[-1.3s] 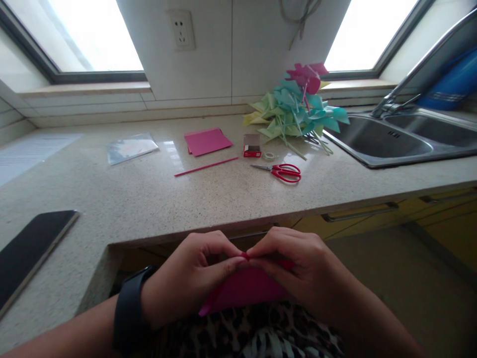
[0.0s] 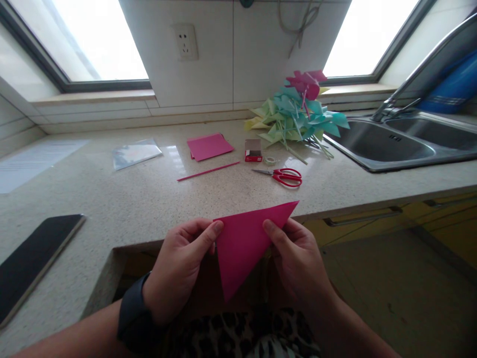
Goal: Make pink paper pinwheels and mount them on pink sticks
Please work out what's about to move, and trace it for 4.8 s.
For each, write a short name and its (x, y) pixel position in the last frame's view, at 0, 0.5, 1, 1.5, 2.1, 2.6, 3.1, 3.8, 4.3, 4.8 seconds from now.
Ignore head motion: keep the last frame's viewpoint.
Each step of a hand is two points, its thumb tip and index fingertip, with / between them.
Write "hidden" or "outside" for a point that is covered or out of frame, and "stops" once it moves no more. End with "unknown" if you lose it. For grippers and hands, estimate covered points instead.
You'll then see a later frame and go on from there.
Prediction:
pink square paper sheet: (244, 240) (246, 241) (246, 241) (248, 244) (249, 244) (245, 245) (245, 240) (255, 221) (247, 212) (241, 211)
left hand: (223, 224)/(224, 232) (226, 227)/(225, 236) (225, 228)/(224, 234) (225, 231)/(224, 238) (227, 233)/(226, 238) (223, 231)/(223, 236) (225, 225)/(223, 236) (237, 201)/(236, 215) (241, 191)/(239, 204) (237, 190)/(236, 201)
right hand: (265, 223)/(260, 217) (288, 210)/(282, 210) (292, 210)/(285, 207) (296, 210)/(292, 208) (305, 207)/(304, 209) (305, 209)/(293, 207) (296, 203)/(291, 208) (295, 182)/(288, 193) (263, 227)/(250, 199) (246, 245)/(239, 206)

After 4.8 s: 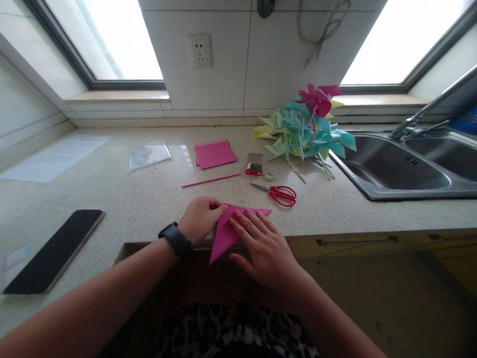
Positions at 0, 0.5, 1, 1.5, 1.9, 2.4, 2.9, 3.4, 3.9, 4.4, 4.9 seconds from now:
pink square paper sheet: (232, 226) (232, 225) (235, 225) (236, 224) (235, 215) (235, 205) (224, 204) stops
left hand: (230, 206)/(230, 215) (229, 206)/(228, 215) (229, 207)/(229, 215) (228, 206)/(228, 214) (227, 198)/(228, 206) (226, 194)/(223, 190) (218, 190)/(216, 189) (217, 189)/(217, 196) stops
right hand: (231, 257)/(230, 221) (229, 263)/(229, 220) (244, 252)/(247, 214) (252, 237)/(262, 209) (247, 229)/(259, 199) (221, 249)/(229, 212) (211, 258)/(210, 221) (214, 263)/(204, 228) (218, 262)/(204, 229) (221, 258)/(206, 228) (222, 257)/(206, 226)

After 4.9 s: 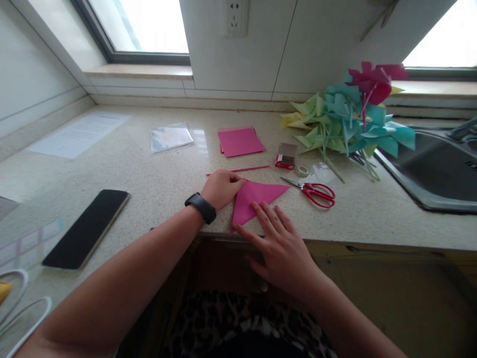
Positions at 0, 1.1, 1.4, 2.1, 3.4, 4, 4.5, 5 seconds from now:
pink square paper sheet: (253, 197) (252, 198) (252, 198) (253, 197) (255, 196) (257, 197) (255, 195) (265, 189)
right hand: (250, 254)/(236, 221) (249, 257)/(237, 214) (250, 254)/(235, 213) (249, 233)/(245, 223) (240, 233)/(235, 232) (239, 235)/(234, 237) (245, 249)/(242, 248) (271, 211)/(269, 212)

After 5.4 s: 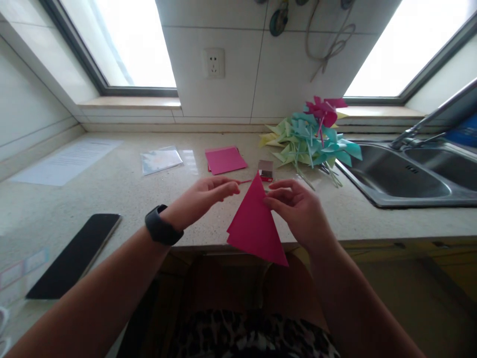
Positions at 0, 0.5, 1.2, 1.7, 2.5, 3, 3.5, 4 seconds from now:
pink square paper sheet: (256, 227) (254, 247) (237, 223) (242, 220) (243, 216) (241, 222) (244, 223) (244, 218)
left hand: (241, 185)/(244, 187) (252, 205)/(251, 207) (225, 186)/(224, 189) (221, 198)/(215, 202) (239, 234)/(244, 216) (239, 239)/(230, 212) (223, 230)/(215, 211) (262, 236)/(259, 211)
right hand: (263, 200)/(270, 191) (254, 214)/(253, 221) (258, 220)/(257, 228) (270, 213)/(268, 217) (239, 228)/(233, 210) (249, 231)/(250, 210) (271, 226)/(270, 208) (268, 228)/(263, 210)

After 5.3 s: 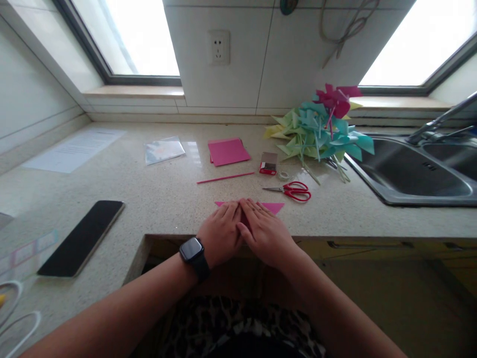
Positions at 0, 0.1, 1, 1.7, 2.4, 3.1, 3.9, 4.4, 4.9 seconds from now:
pink square paper sheet: (248, 212) (244, 215) (247, 218) (246, 239) (253, 236) (248, 222) (248, 208) stops
left hand: (244, 228)/(245, 205) (241, 228)/(239, 205) (222, 224)/(222, 206) (234, 236)/(237, 237) (233, 232)/(235, 234) (226, 221)/(227, 216) (234, 245)/(243, 224) (231, 249)/(240, 225) (221, 252)/(226, 228)
right hand: (238, 225)/(240, 202) (237, 226)/(240, 203) (279, 221)/(277, 200) (262, 233)/(256, 232) (265, 223)/(265, 236) (261, 210)/(259, 212) (244, 237)/(239, 219) (270, 241)/(263, 215) (249, 248)/(241, 223)

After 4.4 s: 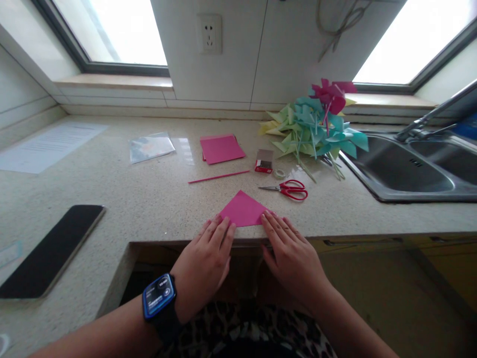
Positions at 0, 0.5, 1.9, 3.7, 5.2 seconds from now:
pink square paper sheet: (242, 211) (245, 210) (245, 212) (239, 274) (252, 290)
left hand: (226, 253)/(236, 227) (216, 257)/(221, 231) (220, 260)/(220, 229) (233, 235)/(232, 264) (256, 286)/(260, 288)
right hand: (267, 243)/(260, 216) (246, 252)/(237, 225) (290, 245)/(284, 223) (274, 300)/(262, 282) (255, 258)/(252, 264)

